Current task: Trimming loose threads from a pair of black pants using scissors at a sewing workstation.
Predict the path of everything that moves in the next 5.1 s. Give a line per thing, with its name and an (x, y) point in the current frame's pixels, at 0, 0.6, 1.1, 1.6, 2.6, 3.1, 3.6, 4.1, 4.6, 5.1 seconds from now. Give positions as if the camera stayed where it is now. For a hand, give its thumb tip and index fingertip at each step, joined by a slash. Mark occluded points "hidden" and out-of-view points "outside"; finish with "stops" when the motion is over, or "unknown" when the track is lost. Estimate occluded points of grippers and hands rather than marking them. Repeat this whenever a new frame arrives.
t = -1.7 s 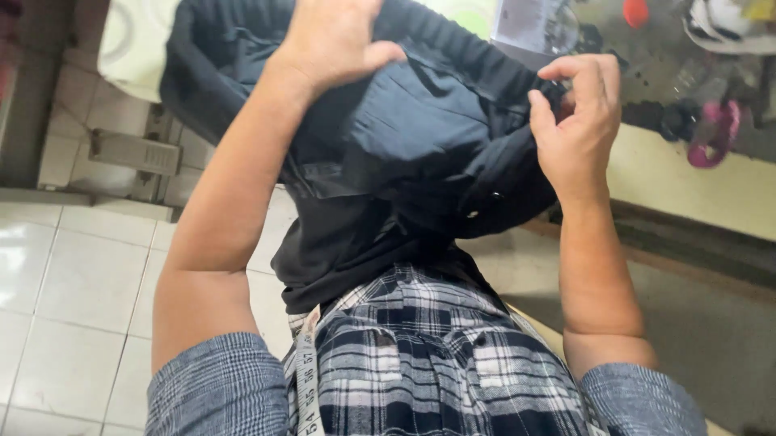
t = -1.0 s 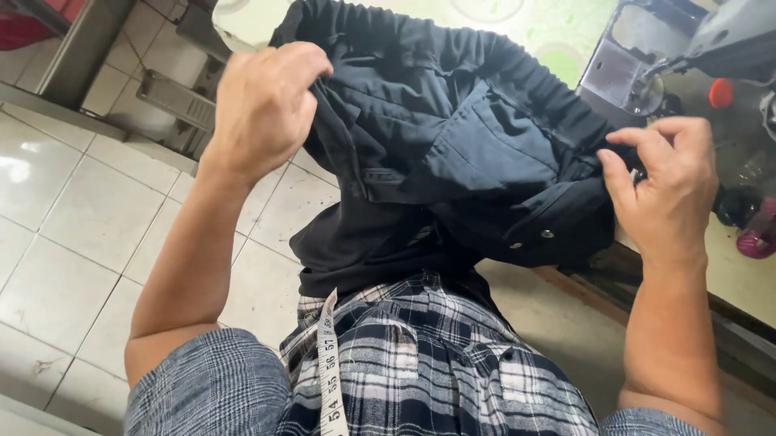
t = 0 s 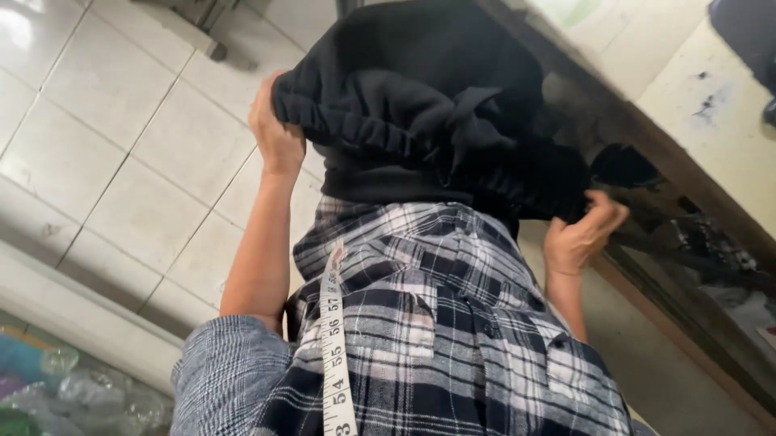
black pants: (424, 109) (411, 129) (424, 133) (410, 128) (425, 121) (432, 131) (435, 131) (425, 139) (423, 135) (407, 139)
left hand: (290, 103)/(292, 76) (274, 97)/(277, 80) (302, 117)/(308, 105) (258, 102)/(263, 82) (249, 90)/(259, 78) (252, 94)/(245, 76) (286, 111)/(268, 83) (298, 109)/(282, 80) (293, 131)/(307, 109) (195, 95)/(200, 78)
right hand: (568, 226)/(587, 200) (629, 219)/(634, 210) (576, 209)/(592, 195) (619, 218)/(631, 211) (615, 209)/(622, 189) (653, 214)/(667, 208) (590, 199)/(591, 177) (558, 209)/(547, 183) (559, 209)/(560, 198) (641, 217)/(644, 217)

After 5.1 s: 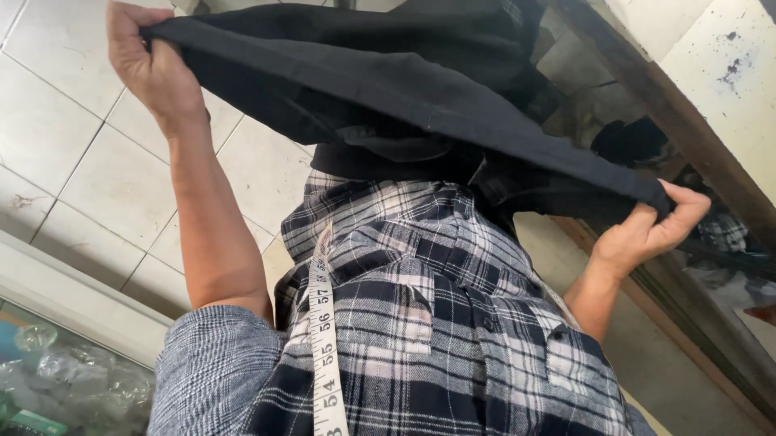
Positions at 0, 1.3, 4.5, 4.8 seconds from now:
black pants: (406, 103) (413, 110) (622, 4) outside
left hand: (163, 45)/(167, 23) (258, 111)/(267, 97) outside outside
right hand: (652, 194)/(655, 194) (579, 218)/(568, 190) outside outside

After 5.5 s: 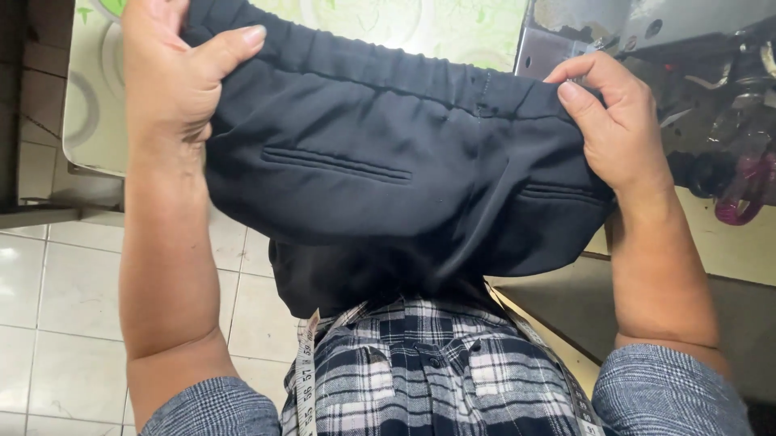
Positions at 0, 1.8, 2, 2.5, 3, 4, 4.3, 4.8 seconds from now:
black pants: (400, 176) (386, 120) (380, 138) (387, 136) (383, 129) (382, 134) (371, 150) (354, 174)
left hand: (264, 32)/outside outside (483, 29)/(477, 15) (468, 18)/(467, 21) (454, 20)/(464, 22) (486, 56)/(496, 54) (656, 158)/(658, 165) (648, 133)/(660, 154)
right hand: (567, 86)/(553, 86) (486, 11)/(489, 19) (492, 19)/(492, 27) (488, 31)/(495, 24) (484, 34)/(495, 26) (450, 67)/(463, 43) (441, 84)/(467, 81) (473, 74)/(477, 68)

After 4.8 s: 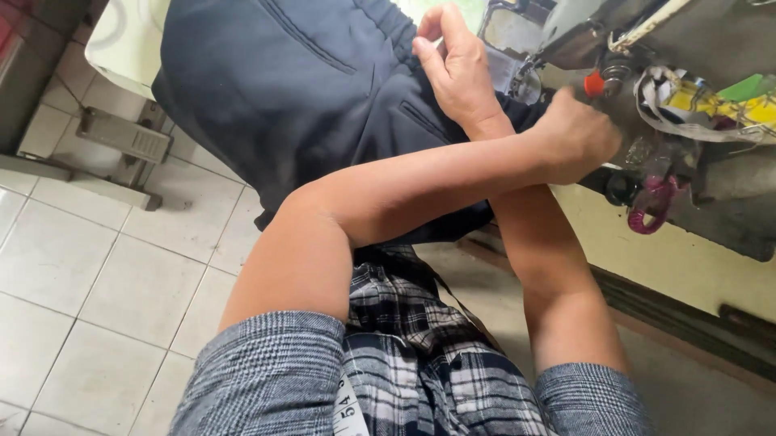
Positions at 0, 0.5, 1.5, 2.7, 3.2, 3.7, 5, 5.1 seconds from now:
black pants: (315, 109) (319, 100) (343, 112) (339, 93) (341, 83) (344, 83) (343, 106) (342, 99)
black-handled scissors: hidden (531, 127) (353, 53) (368, 27) (381, 27) (370, 16) outside outside
left hand: (573, 143)/(582, 163) (479, 102)/(504, 95) (316, 47)/(319, 60) (340, 17)/(336, 30) (351, 18)/(350, 31) (328, 13)/(332, 22) unknown
right hand: (420, 43)/(423, 39) (414, 56)/(417, 50) (422, 59)/(426, 48) (433, 17)/(435, 23) (433, 3)/(434, 16) outside/(451, 6) (414, 60)/(438, 42) (422, 50)/(436, 36)

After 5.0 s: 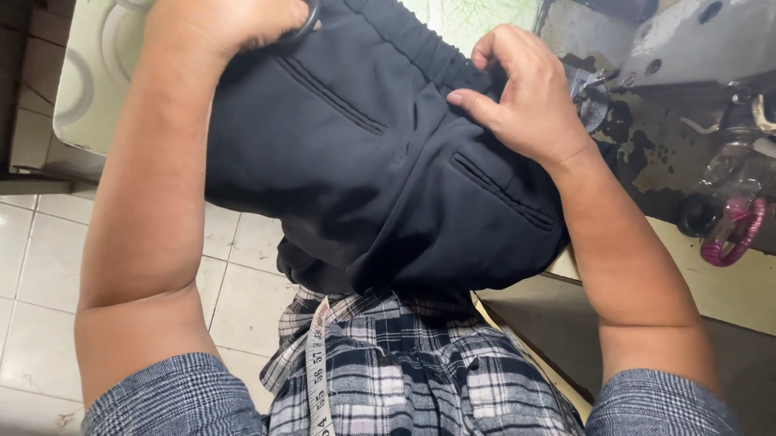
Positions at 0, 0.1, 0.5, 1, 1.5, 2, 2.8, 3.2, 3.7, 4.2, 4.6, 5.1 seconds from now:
black pants: (370, 157) (369, 154) (366, 163) (360, 163) (361, 165) (361, 164) (359, 158) (356, 158) (360, 160) (364, 159) (392, 186) (389, 167)
right hand: (453, 93)/(486, 72) (466, 86)/(486, 69) (478, 70)/(489, 56) (465, 92)/(484, 54) (460, 95)/(481, 51) (460, 95)/(481, 53) (474, 81)/(486, 54) (481, 84)/(488, 50) (482, 84)/(487, 46) (471, 92)/(477, 53) (462, 89)/(477, 55) (463, 86)/(478, 53)

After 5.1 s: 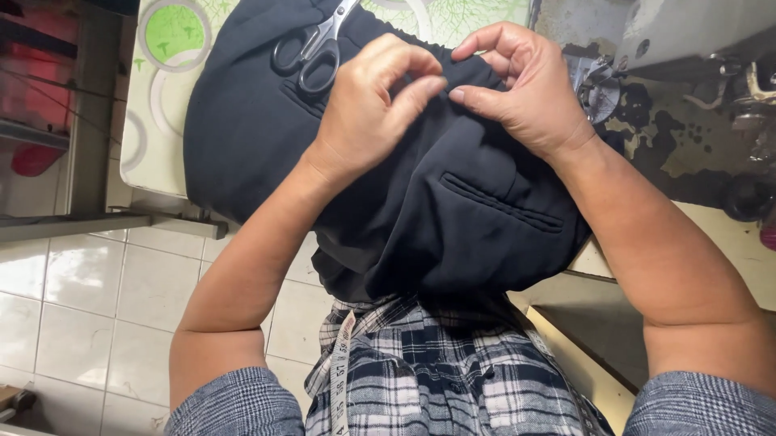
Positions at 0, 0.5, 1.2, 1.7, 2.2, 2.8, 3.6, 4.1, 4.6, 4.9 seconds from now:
black pants: (388, 176) (391, 178) (392, 190) (398, 196) (387, 171) (388, 172) (367, 148) stops
black-handled scissors: (320, 39) (320, 39) (320, 39) (320, 39) (334, 22) (320, 57) (434, 148) (433, 150) (435, 154) (435, 156)
left hand: (440, 80)/(434, 76) (440, 68)/(435, 72) (420, 87)/(421, 91) (424, 84)/(428, 97) (363, 36)/(337, 45) (292, 121)/(295, 67) (426, 190)/(457, 178) (432, 192)/(458, 181) (434, 196)/(456, 186) (435, 198)/(454, 187)
right hand: (449, 91)/(459, 58) (449, 94)/(459, 60) (450, 94)/(461, 58) (451, 96)/(464, 59) (454, 94)/(457, 57) (467, 91)/(464, 60) (467, 97)/(461, 59) stops

